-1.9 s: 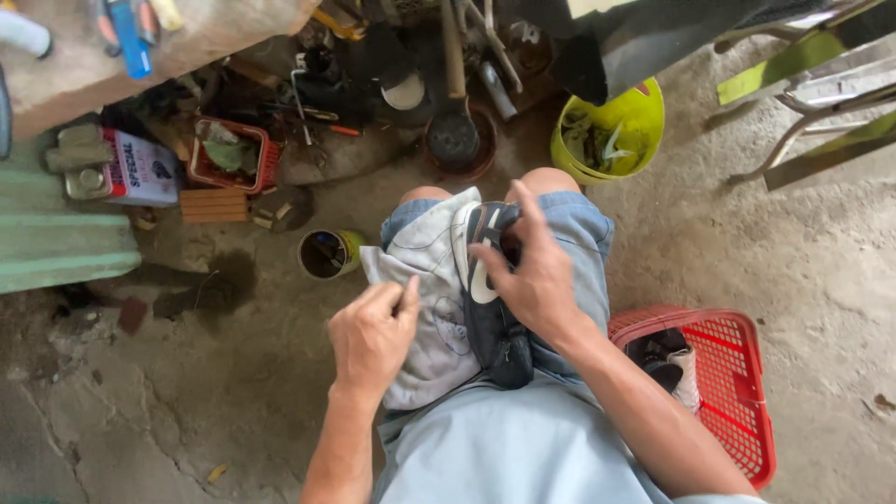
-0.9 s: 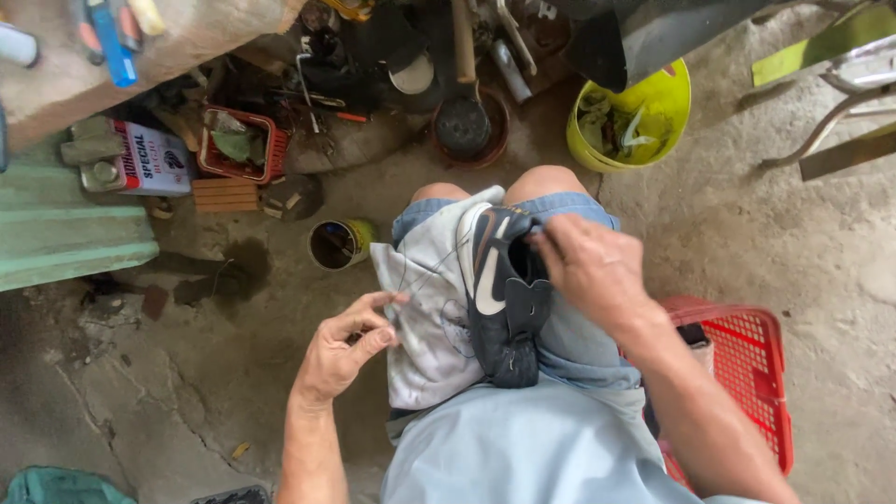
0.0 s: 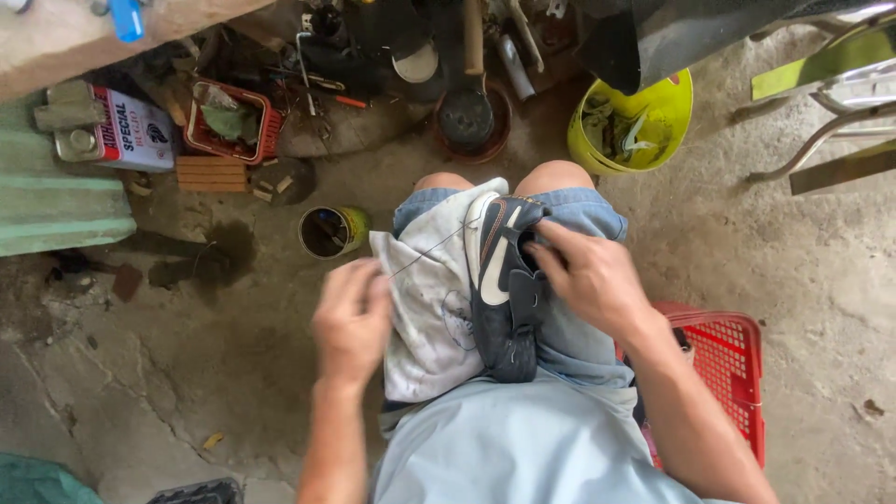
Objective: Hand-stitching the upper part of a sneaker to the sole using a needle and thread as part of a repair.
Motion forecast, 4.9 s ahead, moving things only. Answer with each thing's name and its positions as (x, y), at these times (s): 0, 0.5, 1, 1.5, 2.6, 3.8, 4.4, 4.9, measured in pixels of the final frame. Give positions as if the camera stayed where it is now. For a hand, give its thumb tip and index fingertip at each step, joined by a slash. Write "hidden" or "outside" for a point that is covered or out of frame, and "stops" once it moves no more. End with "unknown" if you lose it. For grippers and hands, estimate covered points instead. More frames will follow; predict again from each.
stitching awl: (367, 297) (458, 278) (459, 280) (470, 282) (418, 312) outside outside (355, 270)
black sewing thread: (424, 255) (408, 271) (408, 272) (412, 270) hidden hidden hidden (437, 220)
left hand: (382, 279)/(382, 267) (470, 255)/(478, 246) (466, 259)/(474, 245) (473, 256)/(481, 244) (443, 288)/(436, 278) outside outside (360, 261)/(362, 239)
right hand: (532, 248)/(532, 236) (549, 246)/(563, 269) (547, 237)/(534, 224) (537, 259)/(509, 254) (500, 263)/(523, 241) (492, 275)/(515, 245) (491, 272)/(510, 243) (488, 273)/(515, 268)

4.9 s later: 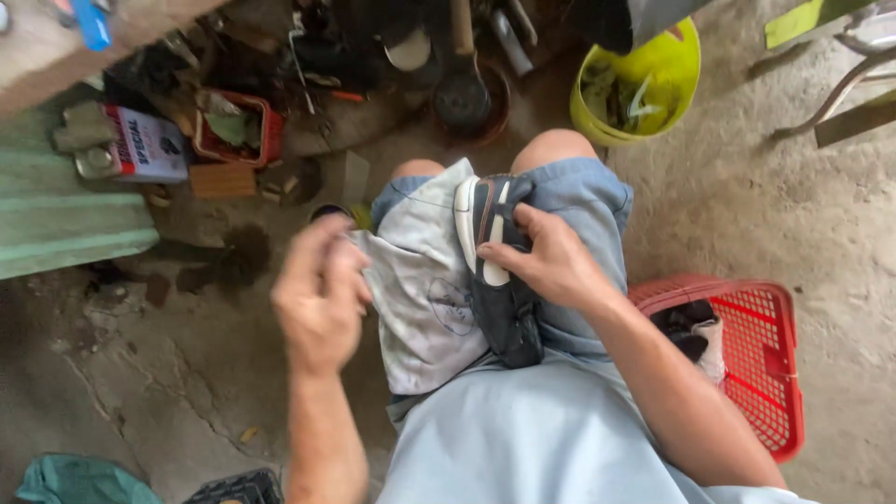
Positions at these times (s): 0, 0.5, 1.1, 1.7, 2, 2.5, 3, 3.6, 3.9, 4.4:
stitching awl: (340, 255) (433, 259) (441, 240) (451, 231) (443, 229) (434, 238) (430, 230) (450, 227) (457, 223) (459, 226)
black sewing thread: (427, 202) (427, 202) (427, 202) (427, 202) (427, 202) (431, 209) (426, 211) (438, 198) (444, 196) (447, 197)
left hand: (344, 246)/(345, 224) (424, 278)/(435, 256) (419, 270)/(443, 247) (444, 238)/(472, 219) (440, 240)/(447, 223) (437, 246)/(437, 243) (432, 242)/(430, 246) (455, 233)/(444, 239) (460, 226)/(447, 238) (468, 234)/(438, 236)
right hand: (481, 251)/(509, 244) (468, 241)/(483, 239) (475, 238)/(486, 237) (480, 230)/(495, 240) (498, 232)/(503, 214) (582, 233)/(576, 212) (573, 245)/(556, 248) (504, 228)/(489, 211) (510, 230)/(494, 211) (523, 222)/(510, 205)

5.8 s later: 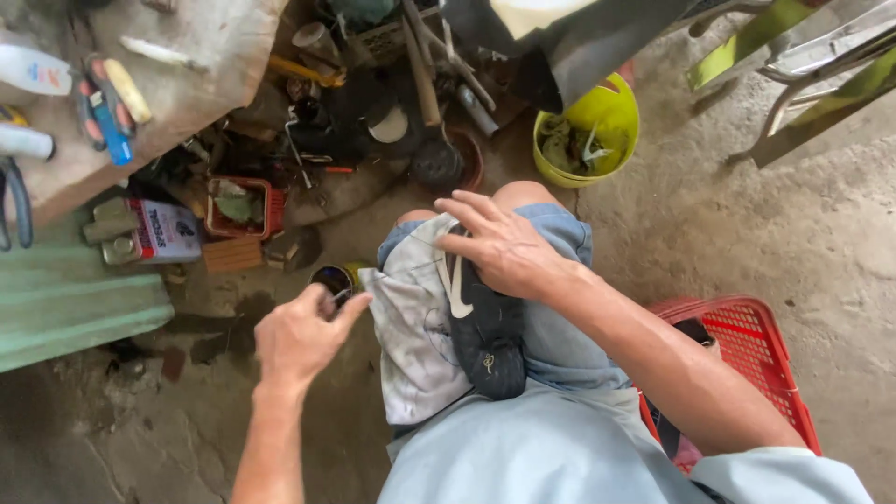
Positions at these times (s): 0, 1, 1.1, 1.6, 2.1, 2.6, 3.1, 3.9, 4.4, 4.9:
black sneaker with white swoosh: (483, 311) (470, 299) (470, 299) (470, 299) (470, 299) (468, 316) (477, 320) (468, 320) (474, 327) (475, 320)
stitching awl: (333, 301) (409, 284) (410, 280) (408, 279) (401, 284) (373, 347) (386, 340) (390, 369) (398, 317) (371, 370)
black sewing thread: (406, 277) (426, 266) (426, 262) (425, 262) (417, 266) (415, 290) (409, 295) (423, 337) (424, 289) (422, 328)
left hand: (370, 304)/(330, 319) (419, 269)/(415, 261) (416, 267)/(416, 259) (415, 264)/(416, 258) (413, 268)/(408, 255) (390, 333)/(380, 306) (408, 331)/(407, 309) (410, 358)/(420, 374) (420, 300)/(419, 291) (384, 348)/(386, 388)
right hand: (480, 251)/(441, 243) outside outside (573, 2)/outside (493, 207)/(493, 183) (454, 287)/(450, 260) (417, 295)/(401, 276) (427, 289)/(420, 283) (421, 294)/(418, 287) (424, 294)/(425, 255)

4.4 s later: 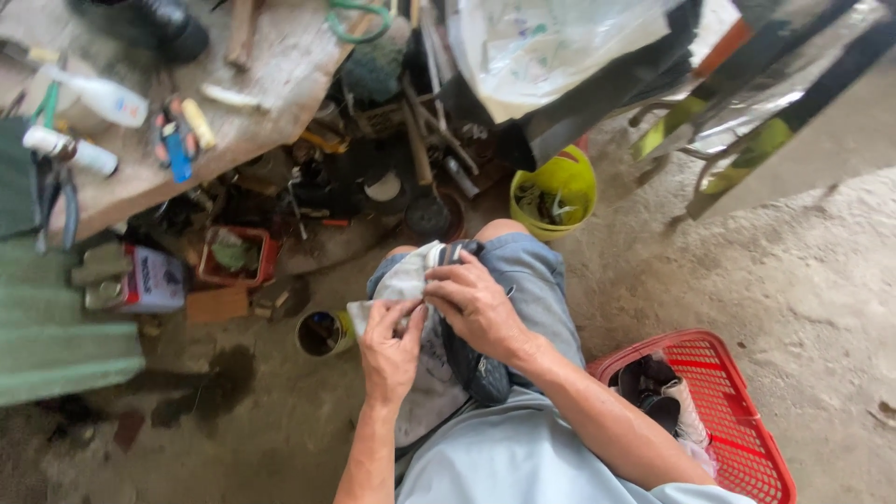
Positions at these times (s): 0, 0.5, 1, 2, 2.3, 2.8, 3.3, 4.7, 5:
stitching awl: (403, 322) (380, 366) (347, 373) (416, 325) (406, 297) (332, 357) (410, 305) stops
black sewing thread: (426, 300) (423, 333) (404, 322) (431, 313) (424, 291) (404, 306) (426, 284) (422, 286) (390, 319)
left hand: (424, 306)/(422, 300) (393, 345)/(394, 385) (355, 352)/(360, 362) (432, 315)/(415, 336) (413, 284)/(409, 256) (358, 337)/(362, 330) (427, 292)/(428, 301) (429, 300)/(420, 311) (309, 376)/(306, 386)
right hand: (426, 297)/(424, 291) (428, 301)/(429, 267) (488, 270)/(482, 259) (524, 265)/(521, 249) (449, 293)/(457, 272) (463, 277)/(467, 284) (462, 269)/(471, 279) (467, 272)/(478, 281) (531, 242)/(530, 246)

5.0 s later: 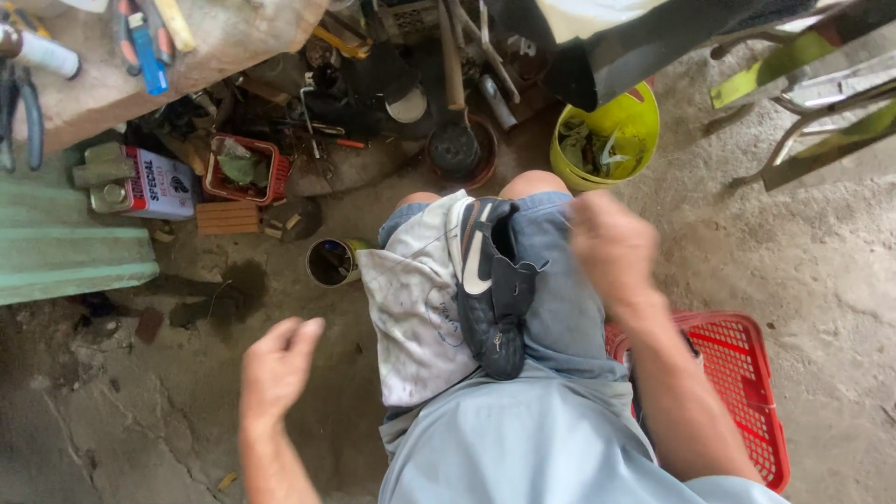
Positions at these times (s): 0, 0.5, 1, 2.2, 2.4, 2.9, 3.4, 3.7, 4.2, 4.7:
black sneaker with white swoosh: (493, 288) (493, 288) (484, 283) (500, 312) (517, 345) (500, 340) (489, 290) (491, 282) stops
stitching awl: (423, 266) (430, 269) (436, 273) (443, 297) (441, 381) (442, 339) (424, 289) (421, 288) (443, 273) (452, 264)
black sewing thread: (406, 272) (427, 243) (389, 277) hidden hidden hidden (451, 274) stops
left hand: (318, 325)/(315, 332) (407, 273)/(402, 247) (445, 253)/(452, 251) (452, 304)/(455, 281) (466, 369)/(469, 343) (453, 326)/(459, 321) (431, 288)/(427, 268) (421, 303)/(423, 268) (423, 296)/(447, 264) (422, 294)/(451, 261)
right hand: (579, 207)/(577, 212) (555, 223)/(552, 246) (525, 254)/(506, 246) (501, 310)/(516, 294) (525, 374)/(536, 353) (474, 342)/(500, 319) (474, 267)/(481, 268) (474, 265)/(477, 267) (475, 265)/(485, 275) (472, 267)/(488, 279)

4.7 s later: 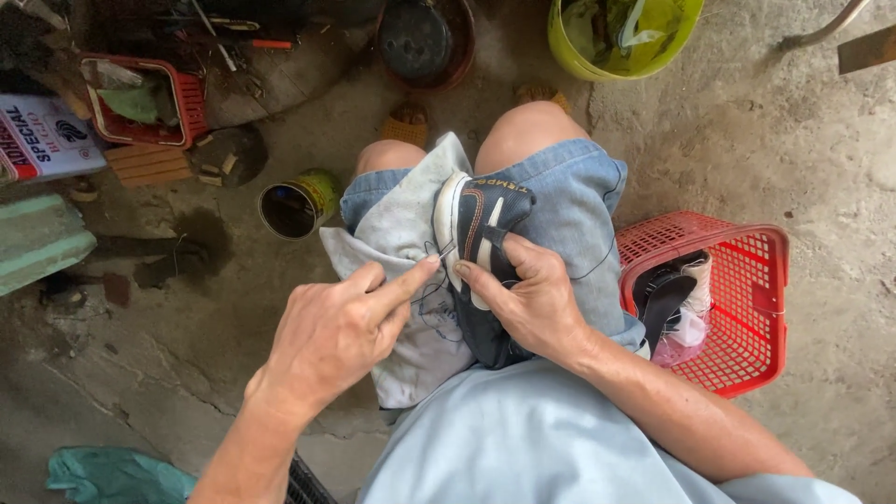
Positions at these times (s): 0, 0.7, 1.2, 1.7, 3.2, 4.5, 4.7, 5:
black sneaker with white swoosh: (484, 269) (480, 284) (483, 302) (496, 313) (485, 271) (492, 312) stops
stitching awl: (434, 260) (417, 262) (416, 270) hidden hidden (399, 310) (395, 358) (421, 379)
black sewing thread: (433, 280) hidden hidden hidden hidden (430, 277) (443, 311) (421, 313)
left hand: (401, 303)/(432, 260) (395, 272)/(407, 267) (419, 277)/(413, 286) (435, 271)/(426, 274) unknown
right hand: (461, 266)/(483, 279) (627, 218)/(611, 216) (556, 257)/(550, 252) (502, 249)/(492, 246) (505, 250)/(484, 229) (453, 279)/(490, 181) (457, 267)/(481, 179) (455, 268)/(463, 196)

